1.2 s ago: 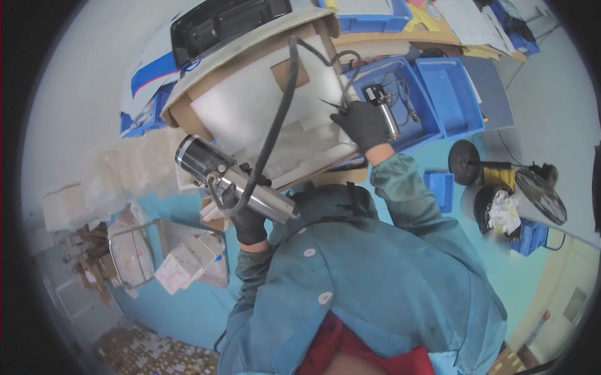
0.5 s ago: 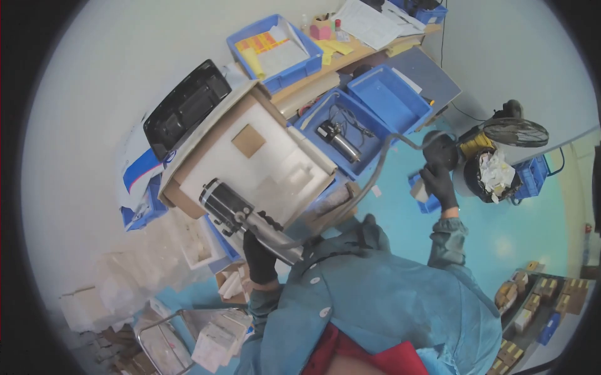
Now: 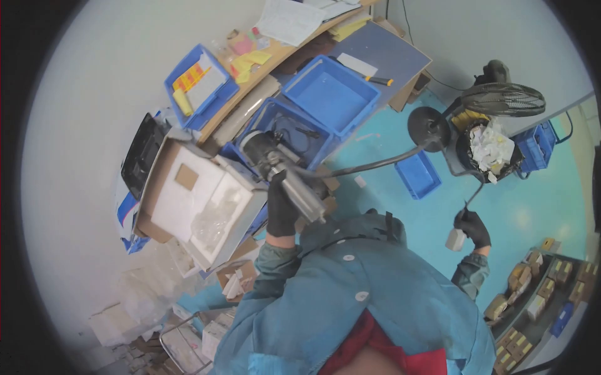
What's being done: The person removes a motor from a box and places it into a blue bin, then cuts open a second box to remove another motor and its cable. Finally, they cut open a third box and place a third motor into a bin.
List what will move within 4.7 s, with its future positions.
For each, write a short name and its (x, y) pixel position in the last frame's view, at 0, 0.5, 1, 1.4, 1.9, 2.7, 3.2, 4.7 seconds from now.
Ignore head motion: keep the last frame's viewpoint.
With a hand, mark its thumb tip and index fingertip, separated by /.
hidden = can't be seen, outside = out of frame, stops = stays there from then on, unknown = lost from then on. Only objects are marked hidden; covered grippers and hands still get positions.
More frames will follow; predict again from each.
silver and black cylindrical motor with thick cable: (282, 172) (339, 98) (330, 74) (331, 66) (335, 63) (353, 44) (330, 87) (329, 91)
small dark pointed cutting tool: (465, 209) (499, 213) hidden hidden hidden hidden hidden hidden
left hand: (293, 184)/(283, 171) (345, 97)/(346, 106) (338, 83)/(334, 90) (341, 88)/(336, 93) (342, 90)/(335, 96) (405, 71)/(387, 50) (345, 110)/(335, 106) (347, 110)/(331, 109)
right hand: (455, 222)/(467, 226) (484, 212)/(487, 220) (496, 143)/(502, 153) (514, 95)/(515, 92) (510, 86)/(513, 84) (457, 53)/(462, 47) (338, 72)/(347, 77) (341, 102)/(349, 103)

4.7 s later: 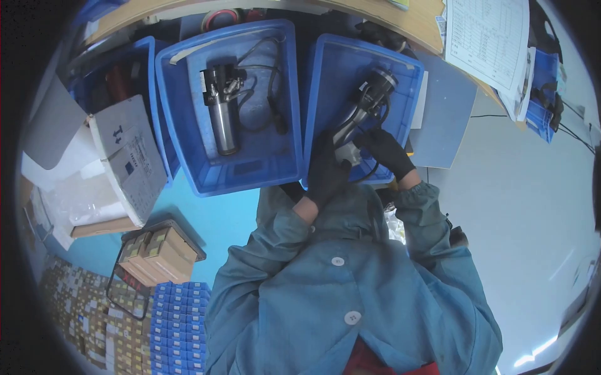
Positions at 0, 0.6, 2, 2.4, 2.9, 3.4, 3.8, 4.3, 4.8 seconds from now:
silver and black cylindrical motor with thick cable: (362, 109) (363, 107) (353, 118) stops
white foam sheet with square cutout: (64, 161) (64, 161) (64, 161) (64, 161) (64, 161) (55, 209) (83, 176) (91, 171) (91, 171)
small dark pointed cutting tool: hidden hidden (361, 170) (220, 163) (72, 167) (79, 244) (100, 210) (70, 208) (95, 155)
left hand: (345, 159)/(333, 128) (350, 167)/(332, 135) (156, 269)/(162, 265) (110, 271)/(110, 263) (89, 257)/(78, 243) (59, 254)/(56, 249) (71, 234)/(56, 225) (49, 234)/(42, 222) (48, 184)/(38, 176)
right hand: (353, 143)/(357, 147) (362, 136)/(355, 133) (340, 182)/(349, 190) (171, 227)/(181, 207) (87, 161)/(52, 148) (92, 250)/(60, 228) (118, 222)/(88, 202) (73, 212)/(86, 208) (88, 145)/(85, 144)

